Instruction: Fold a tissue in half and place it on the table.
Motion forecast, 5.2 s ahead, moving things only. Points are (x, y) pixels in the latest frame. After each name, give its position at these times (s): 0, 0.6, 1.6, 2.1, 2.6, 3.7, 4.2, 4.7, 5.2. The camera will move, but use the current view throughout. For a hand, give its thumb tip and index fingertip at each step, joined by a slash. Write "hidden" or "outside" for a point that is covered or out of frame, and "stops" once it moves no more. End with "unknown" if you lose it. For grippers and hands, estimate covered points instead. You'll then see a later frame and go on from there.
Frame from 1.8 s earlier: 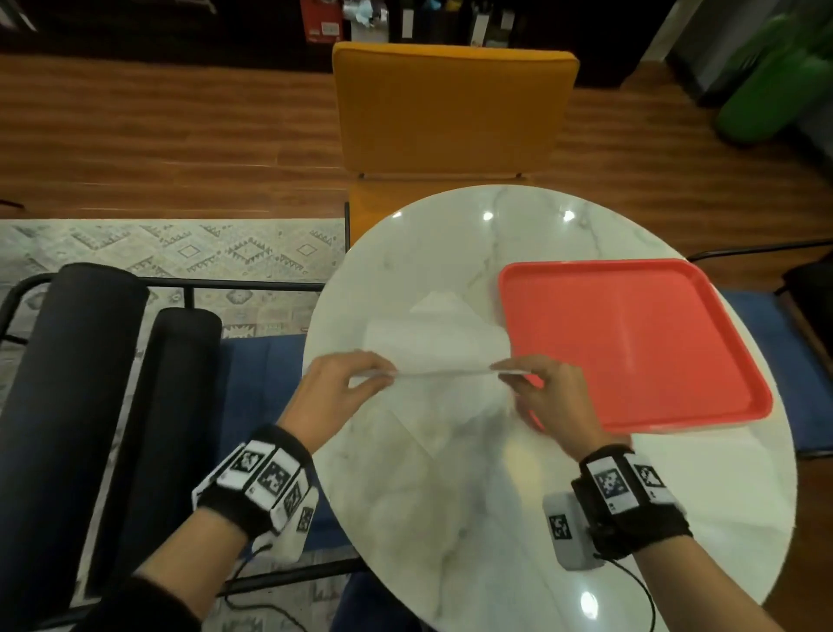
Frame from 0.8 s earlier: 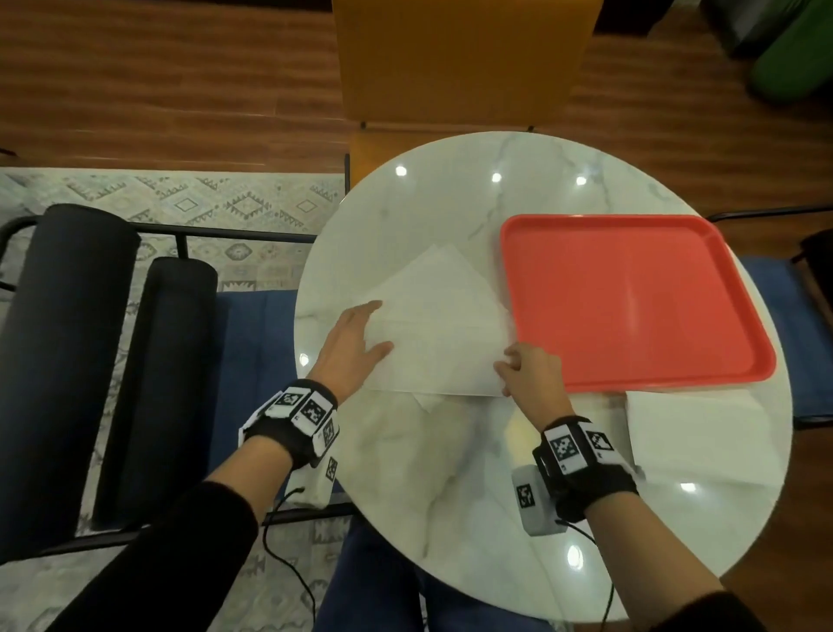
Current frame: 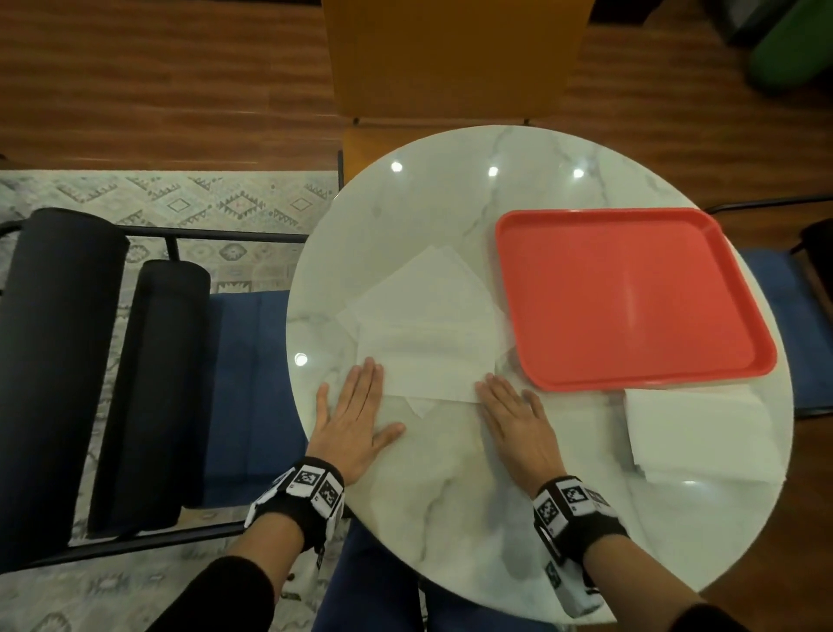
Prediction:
white tissue: (427, 364) (507, 375) (650, 414) (704, 429) stops
white tissue: (427, 293) (427, 293) (427, 293) (427, 293) hidden (424, 323) (410, 389) (398, 356) (397, 357)
left hand: (402, 422)/(375, 365) (473, 389)/(465, 371) unknown
right hand: (481, 407)/(476, 385) (563, 393)/(550, 380) unknown

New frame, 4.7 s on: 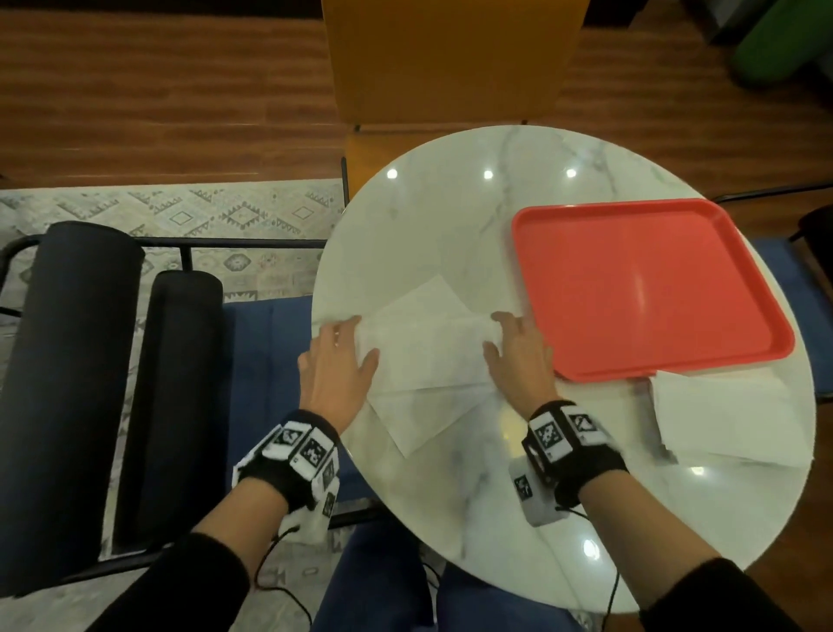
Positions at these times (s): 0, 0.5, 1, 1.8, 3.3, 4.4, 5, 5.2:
white tissue: (427, 353) (426, 354) (431, 355) (567, 375) (738, 418) stops
white tissue: (423, 410) (423, 410) (423, 410) (423, 410) (423, 410) (440, 393) (435, 394) (433, 407)
left hand: (376, 346)/(357, 314) (407, 411)/(384, 363) (405, 412)/(383, 360) (545, 371)/(543, 379) unknown
right hand: (489, 343)/(494, 314) (447, 407)/(446, 366) (496, 382)/(494, 385) (624, 375)/(620, 361) unknown

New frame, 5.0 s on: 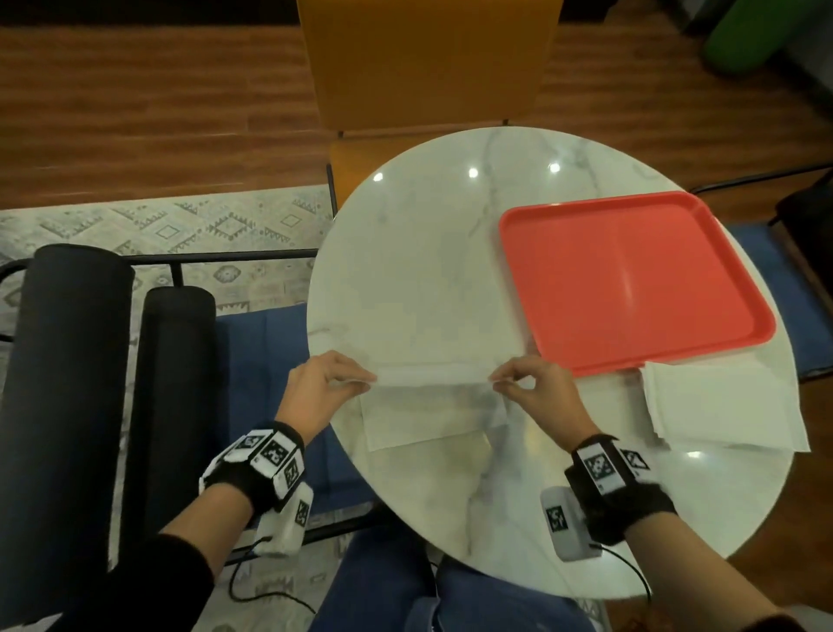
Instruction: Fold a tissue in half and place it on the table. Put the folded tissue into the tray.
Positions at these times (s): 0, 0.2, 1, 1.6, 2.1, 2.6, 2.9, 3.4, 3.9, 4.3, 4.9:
white tissue: (432, 397) (431, 410) (444, 410) (581, 395) (755, 403) (759, 413) (832, 386) (820, 369) (768, 325) (739, 292) (684, 268)
stack of folded white tissues: (724, 409) (724, 409) (724, 409) (724, 409) (724, 409) (752, 428) (813, 405) (792, 367) (743, 321) (677, 272) (609, 276)
left hand: (370, 386)/(375, 378) (333, 417)/(373, 418) (411, 407)/(387, 378) (586, 414)/(588, 403) (710, 390)/(684, 371) (753, 392)/(720, 333) (810, 416)/(791, 380) (790, 326)/(776, 337) (736, 287)/(742, 277) (665, 235)/(646, 226) (609, 260)/(577, 246)
right hand: (495, 388)/(490, 382) (519, 415)/(489, 408) (489, 410)/(491, 372) (581, 416)/(572, 394) (796, 385)/(800, 388) (750, 415)/(757, 397) outside (827, 342)/(769, 331) (786, 316)/(737, 317) (756, 277)/(722, 276) (694, 254)/(677, 249)

